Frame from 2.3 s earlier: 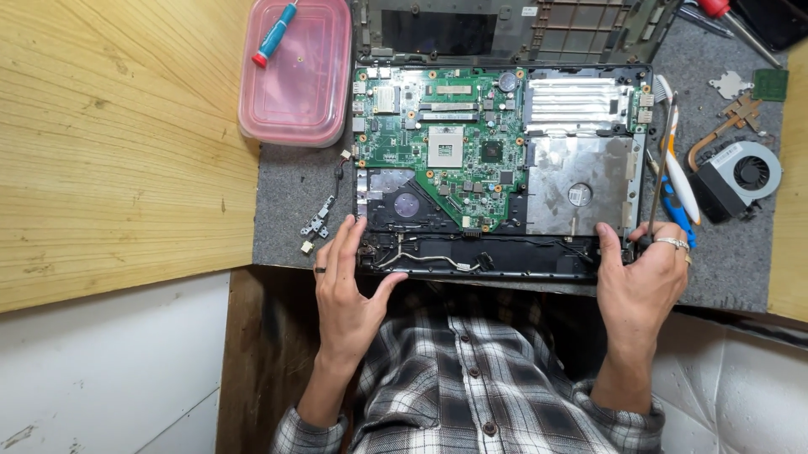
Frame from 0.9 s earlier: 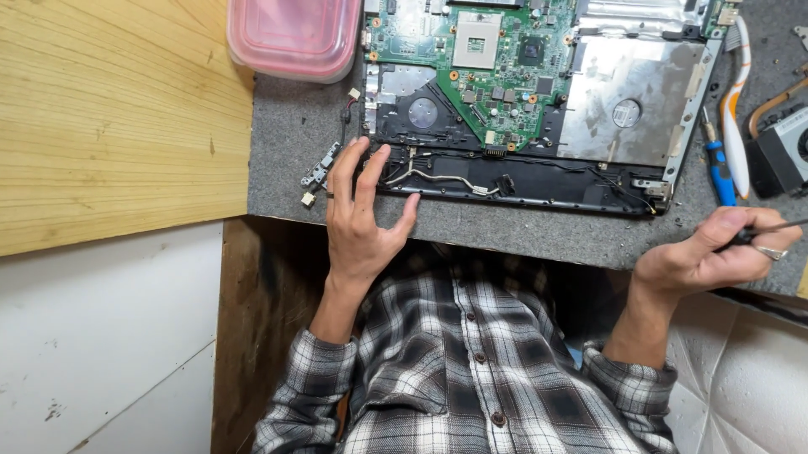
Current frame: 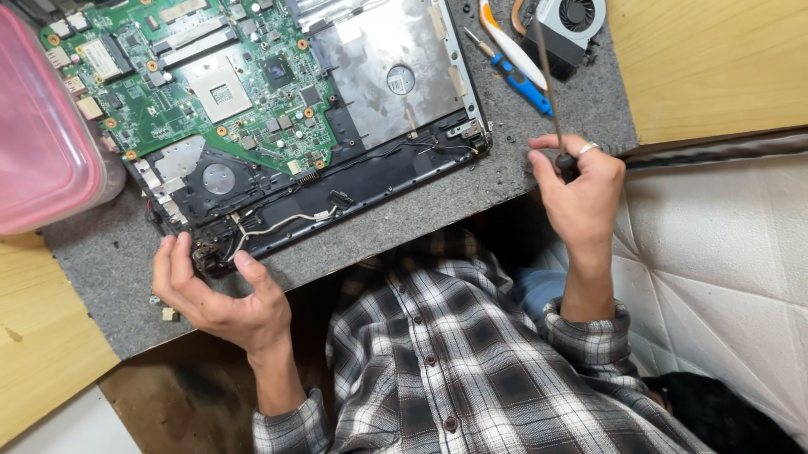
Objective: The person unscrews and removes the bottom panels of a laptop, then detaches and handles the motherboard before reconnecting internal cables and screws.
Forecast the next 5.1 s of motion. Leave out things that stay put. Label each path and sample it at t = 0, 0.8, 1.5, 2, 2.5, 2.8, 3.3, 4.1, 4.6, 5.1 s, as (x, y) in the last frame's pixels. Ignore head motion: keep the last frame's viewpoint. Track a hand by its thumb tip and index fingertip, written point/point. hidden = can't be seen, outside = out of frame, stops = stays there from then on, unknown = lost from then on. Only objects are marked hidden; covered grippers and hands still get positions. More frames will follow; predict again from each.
long screwdriver with black handle: (559, 136) (534, 127) (494, 129) (515, 122) (475, 115) (471, 122) (478, 128) (495, 93) (483, 120) (469, 145)
left hand: (241, 251)/(183, 235) (247, 262)/(196, 253) (291, 245)/(193, 232) (272, 256)/(182, 244) (255, 263)/(185, 253) (255, 266)/(188, 256) (254, 270)/(191, 263) (249, 273)/(190, 266) (251, 272)/(194, 266) (253, 274)/(193, 272)
right hand: (534, 156)/(532, 144) (524, 148)/(524, 144) (489, 160)/(479, 145) (503, 143)/(501, 140) (478, 137)/(471, 117) (477, 135)/(473, 127) (485, 147)/(476, 135) (488, 119)/(482, 95) (495, 145)/(481, 139) (485, 154)/(483, 143)

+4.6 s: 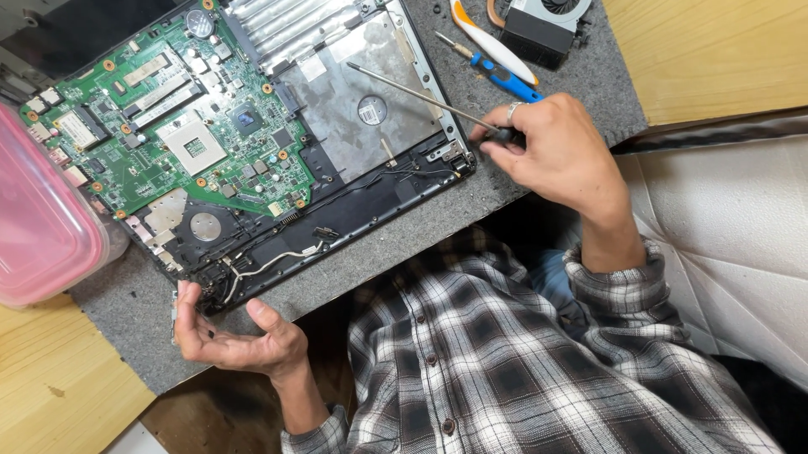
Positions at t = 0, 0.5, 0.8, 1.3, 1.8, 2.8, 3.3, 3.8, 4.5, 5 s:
long screwdriver with black handle: (475, 120) (464, 145) (499, 118) (503, 110) (498, 106) (508, 88) (505, 94) (533, 98) (459, 147) (416, 142)
left hand: (245, 304)/(189, 304) (249, 304)/(189, 309) (248, 307)/(190, 311) (249, 307)/(193, 312) (252, 306)/(194, 308) (239, 309)/(196, 309) (239, 309)/(198, 309) (243, 308)/(202, 311) (379, 273)/(369, 258) (265, 245)/(254, 244)
right hand: (490, 146)/(475, 139) (481, 154)/(479, 142) (513, 136)/(513, 129) (496, 133)/(491, 119) (505, 132)/(502, 128) (500, 115)/(504, 118) (506, 118)/(505, 119) (516, 121)/(510, 114) (446, 199)/(452, 192) (390, 180)/(398, 181)

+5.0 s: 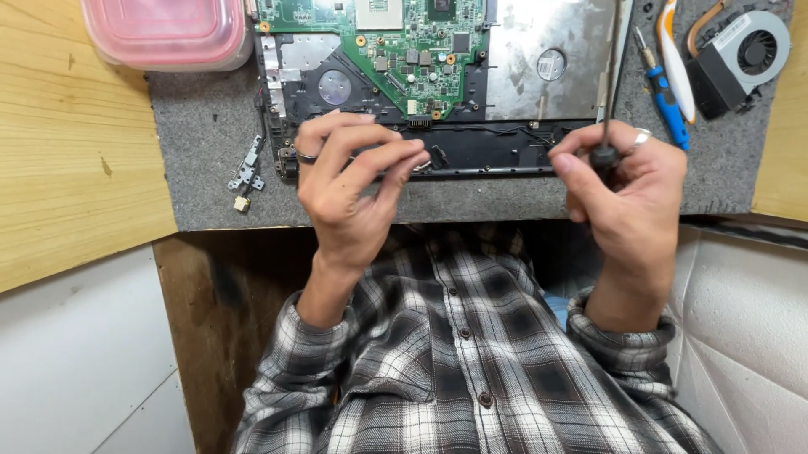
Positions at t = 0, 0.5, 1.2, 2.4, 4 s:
long screwdriver with black handle: (607, 129) (646, 151) (569, 196) (571, 191) hidden
left hand: (425, 149)/(415, 143) (523, 165)/(519, 155) (443, 131)/(441, 124) (438, 126)/(438, 123) (430, 114)/(427, 67)
right hand: (555, 152)/(558, 157) (602, 165)/(601, 173) (570, 222)/(566, 202) (587, 217)/(574, 186) (668, 127)/(684, 135)

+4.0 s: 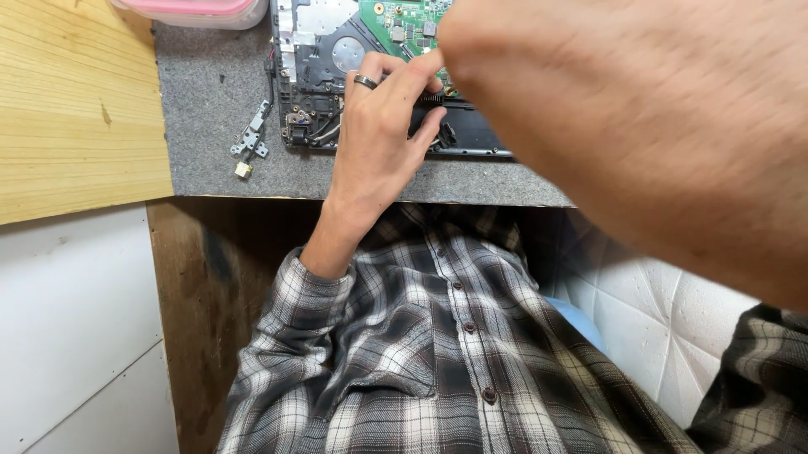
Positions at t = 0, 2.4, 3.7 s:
long screwdriver with black handle: hidden (561, 38) (584, 67)
left hand: (437, 111)/(439, 62) (494, 75)/(529, 73) (545, 115)/(562, 73)
right hand: (664, 137)/(679, 146) (600, 79)/(630, 50) (612, 46)/(653, 58)

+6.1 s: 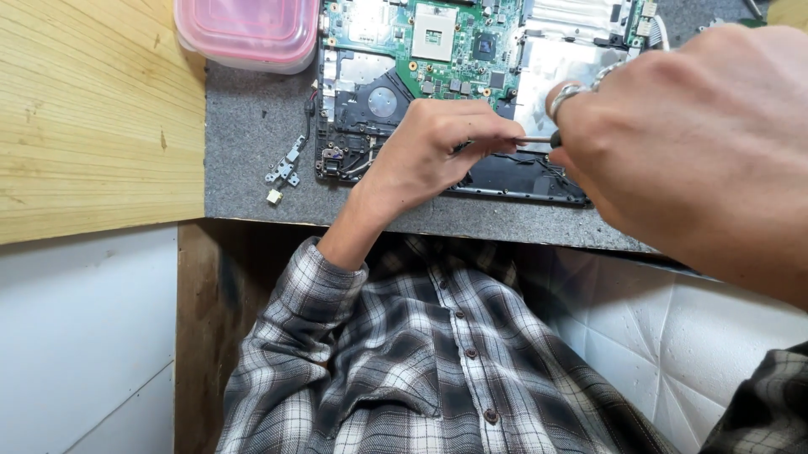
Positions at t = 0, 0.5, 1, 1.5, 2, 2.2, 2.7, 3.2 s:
long screwdriver with black handle: (548, 140) (544, 152) (544, 135) (544, 134) (541, 135) (554, 132) (595, 132) hidden
left hand: (515, 150)/(525, 141) (506, 155)/(526, 143) (493, 140)/(507, 107) (452, 147)/(446, 135) (455, 149)/(451, 140) (454, 147)/(451, 136) (448, 156)/(446, 119) (350, 107)/(316, 55)
right hand: (585, 160)/(620, 139) (591, 157)/(639, 172) (570, 128)/(607, 123) (598, 119)/(621, 145) (559, 134)/(616, 135) (577, 125)/(605, 101) (629, 141)/(638, 118) unknown

